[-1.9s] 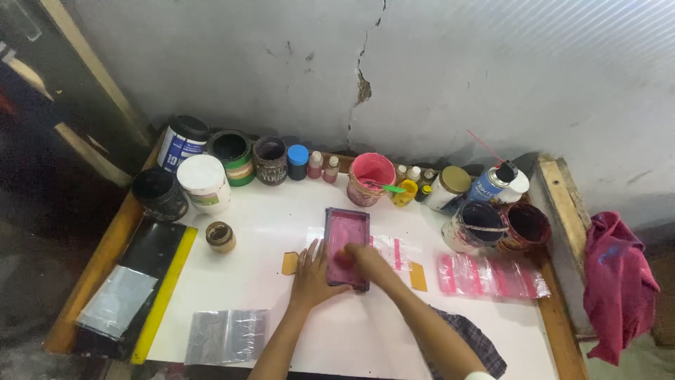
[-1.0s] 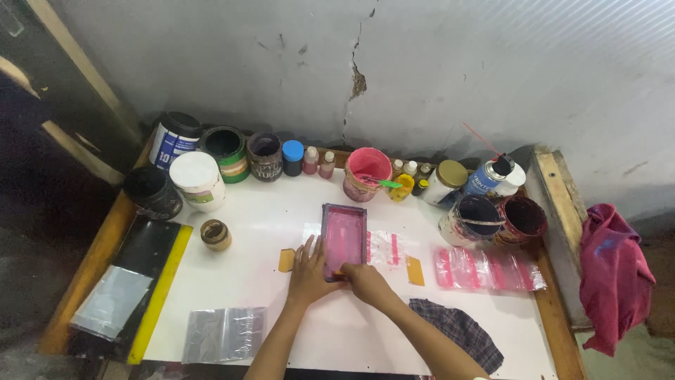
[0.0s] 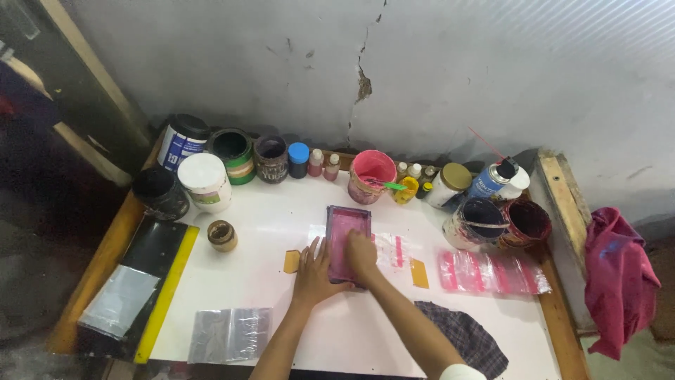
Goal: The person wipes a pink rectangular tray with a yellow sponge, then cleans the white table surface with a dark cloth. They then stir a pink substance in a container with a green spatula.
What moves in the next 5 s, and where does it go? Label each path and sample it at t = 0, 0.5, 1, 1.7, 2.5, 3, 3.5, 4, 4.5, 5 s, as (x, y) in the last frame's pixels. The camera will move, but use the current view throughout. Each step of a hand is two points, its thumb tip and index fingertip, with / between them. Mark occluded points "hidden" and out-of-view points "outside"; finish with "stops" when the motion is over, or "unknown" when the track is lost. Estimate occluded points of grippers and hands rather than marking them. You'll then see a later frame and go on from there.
small yellow sponge (squeegee): hidden hidden hidden (337, 240) (342, 252) (344, 260) (343, 250) (343, 241) (340, 271) (340, 269)
right hand: (352, 241)/(353, 241) (351, 229)/(357, 231) (346, 230)/(351, 229) (341, 246)/(342, 248) (348, 225)/(343, 221) (353, 277)/(345, 261) (351, 232)/(342, 228) (351, 246)/(341, 240) (348, 278)/(339, 269) (358, 234)/(345, 227)

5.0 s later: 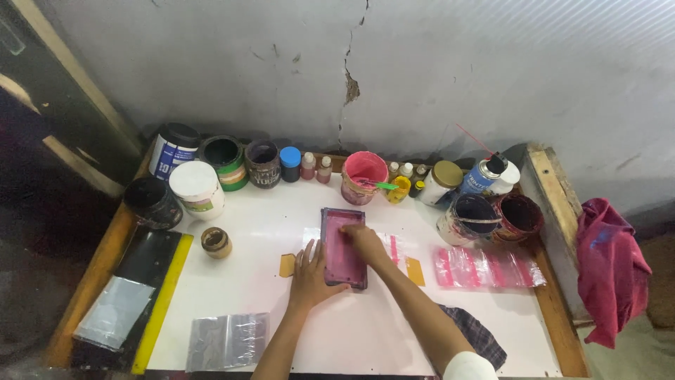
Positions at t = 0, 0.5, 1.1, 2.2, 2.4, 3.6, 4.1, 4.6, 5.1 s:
small yellow sponge (squeegee): (336, 270) (337, 268) (347, 280) stops
left hand: (350, 287)/(325, 243) (347, 289)/(326, 243) (349, 301)/(328, 244) (327, 251)/(322, 244) (326, 251)/(322, 244) (313, 253)/(310, 243) (313, 251)/(308, 242) (310, 253)/(301, 240) (339, 295)/(312, 245)
right hand: (353, 235)/(340, 229) (347, 275)/(336, 270) (350, 280)/(348, 264) (401, 269)/(403, 257) (402, 269)/(403, 257) (414, 266)/(424, 251) (412, 267)/(423, 252) (413, 266)/(422, 252) (349, 282)/(351, 261)

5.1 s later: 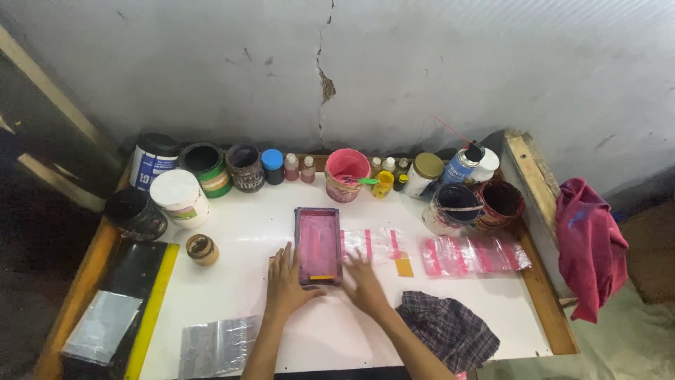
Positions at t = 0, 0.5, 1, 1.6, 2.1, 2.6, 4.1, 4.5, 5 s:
left hand: (328, 293)/(298, 246) (318, 284)/(298, 247) (322, 284)/(297, 246) (322, 283)/(297, 247) (323, 284)/(297, 246) (329, 286)/(298, 246) stops
right hand: (337, 280)/(337, 258) (313, 282)/(317, 284) (312, 278)/(315, 285) (316, 277)/(316, 286) (311, 273)/(318, 281) (317, 246)/(320, 253) (313, 248)/(310, 243) (316, 238)/(312, 237) (320, 254)/(319, 252)

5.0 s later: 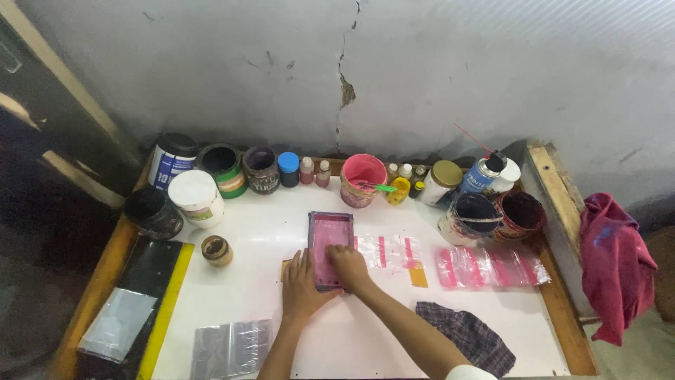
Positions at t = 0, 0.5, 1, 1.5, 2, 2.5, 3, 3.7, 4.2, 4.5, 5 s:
left hand: (343, 291)/(311, 249) (344, 293)/(311, 249) (341, 291)/(312, 249) (346, 292)/(312, 248) (345, 292)/(311, 247) (335, 289)/(311, 250) (345, 292)/(312, 247) (340, 291)/(311, 248) (345, 291)/(312, 247) (344, 291)/(313, 249) (325, 282)/(312, 249)
right hand: (334, 257)/(332, 256) (329, 260)/(337, 272) (319, 253)/(323, 258) (326, 243)/(326, 249) (331, 234)/(325, 234) (326, 276)/(325, 274) (333, 231)/(323, 227) (325, 281)/(327, 285) (335, 230)/(325, 226) (332, 253)/(328, 251) (324, 287)/(326, 291)

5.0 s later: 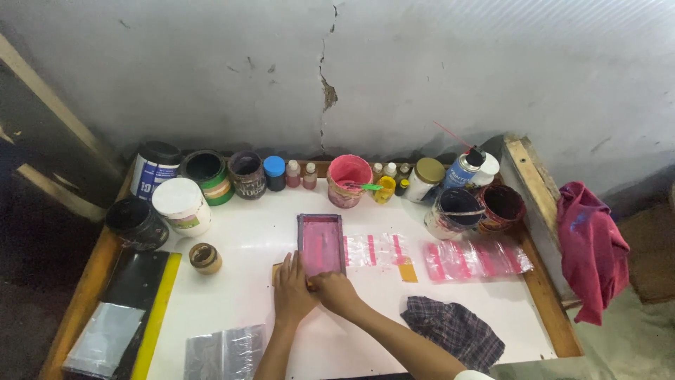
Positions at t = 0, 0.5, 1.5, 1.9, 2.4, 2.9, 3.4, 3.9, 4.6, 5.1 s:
small yellow sponge (squeegee): (310, 282) (310, 276) (314, 247) (313, 272) (316, 253) (313, 256) (309, 259) hidden hidden (311, 284)
left hand: (314, 285)/(300, 253) (328, 291)/(301, 252) (335, 294)/(302, 253) (336, 295)/(299, 251) (333, 293)/(300, 252) (333, 292)/(301, 252) (333, 293)/(299, 252) (333, 291)/(301, 252) (323, 288)/(300, 253) (321, 289)/(301, 252)
right hand: (313, 290)/(315, 294) (314, 279)/(318, 282) (322, 256)/(315, 253) (316, 274)/(323, 280) (321, 264)/(319, 266) (323, 235)/(320, 242) (314, 262)/(313, 266) (320, 231)/(318, 237) (322, 283)/(319, 286) (319, 286)/(325, 293)

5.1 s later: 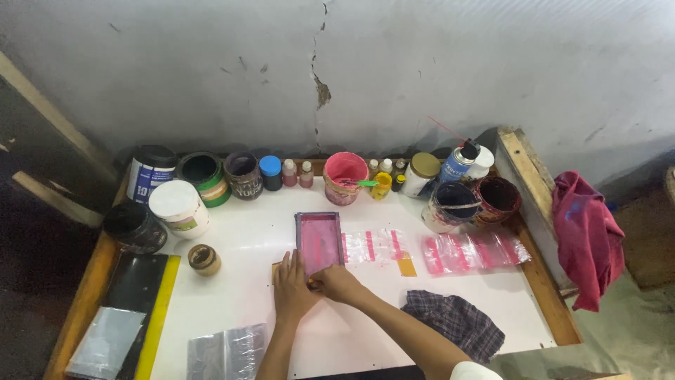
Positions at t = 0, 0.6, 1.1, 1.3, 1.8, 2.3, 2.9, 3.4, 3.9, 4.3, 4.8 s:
pink rectangular tray (screen frame): (320, 251) (323, 249) (322, 250) (322, 250) (318, 247) (287, 251) (213, 277) (201, 275) stops
small yellow sponge (squeegee): (311, 281) (207, 320) stops
left hand: (321, 286)/(300, 250) (317, 300)/(288, 253) (309, 257)/(297, 253) (303, 256)/(297, 252) (298, 255)/(292, 248) (266, 261)/(260, 253) (191, 295)/(181, 290) (184, 292)/(173, 287) (266, 262)/(262, 254) (306, 245)/(300, 239) (310, 243)/(308, 242)
right hand: (319, 283)/(325, 289) (375, 261)/(378, 246) (397, 263)/(406, 249) (397, 263)/(406, 248) (399, 260)/(407, 248) (399, 261)/(403, 246) (247, 308)/(245, 289) (226, 310)/(231, 289) (327, 265)/(327, 255) (405, 237)/(403, 232) (405, 235)/(403, 234)

